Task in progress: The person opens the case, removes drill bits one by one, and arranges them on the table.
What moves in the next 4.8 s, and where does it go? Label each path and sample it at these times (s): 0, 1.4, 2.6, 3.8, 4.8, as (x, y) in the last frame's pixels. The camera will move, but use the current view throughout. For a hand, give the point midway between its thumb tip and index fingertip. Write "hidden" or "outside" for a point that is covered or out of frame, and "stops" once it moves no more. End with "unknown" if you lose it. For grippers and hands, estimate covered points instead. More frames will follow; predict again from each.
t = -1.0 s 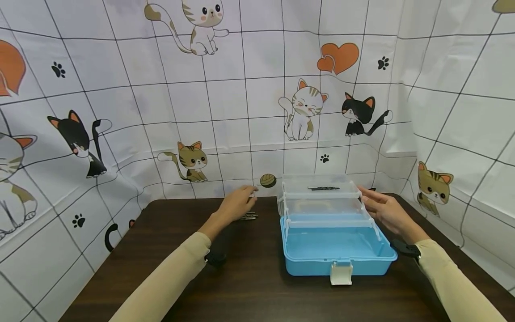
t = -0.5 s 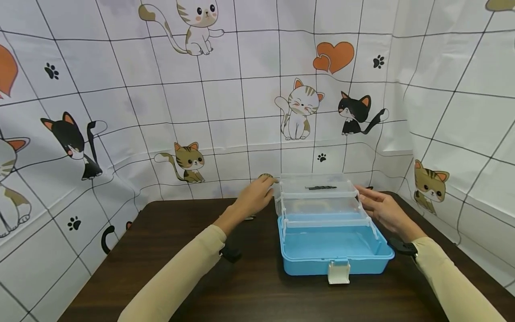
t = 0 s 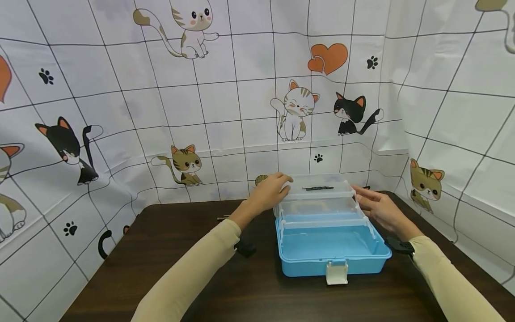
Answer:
short dark drill bit: (320, 189) (320, 189) (321, 190) (316, 188) (285, 183)
left hand: (288, 184) (311, 188) (312, 190) (306, 185) (275, 184)

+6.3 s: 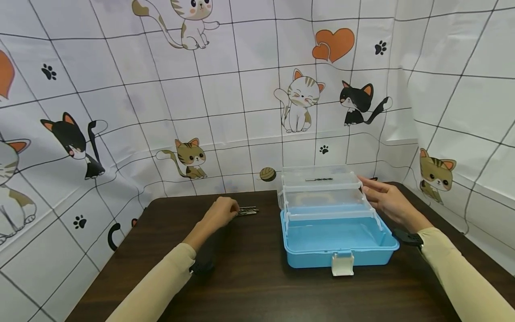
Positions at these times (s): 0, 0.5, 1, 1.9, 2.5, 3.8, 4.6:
left hand: (236, 212) (230, 219) (230, 218) (262, 189) (301, 175) (312, 179) (313, 183)

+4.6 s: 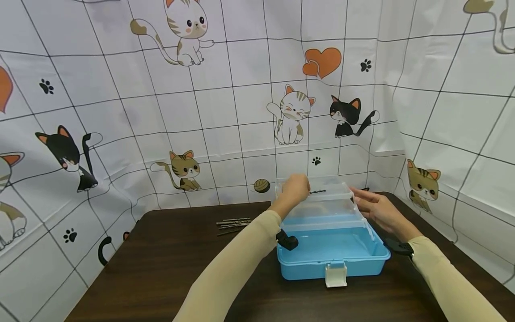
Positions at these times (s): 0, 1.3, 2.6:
dark twist drill bit: (315, 191) (297, 188) hidden
left hand: (306, 193) (287, 192) (227, 209)

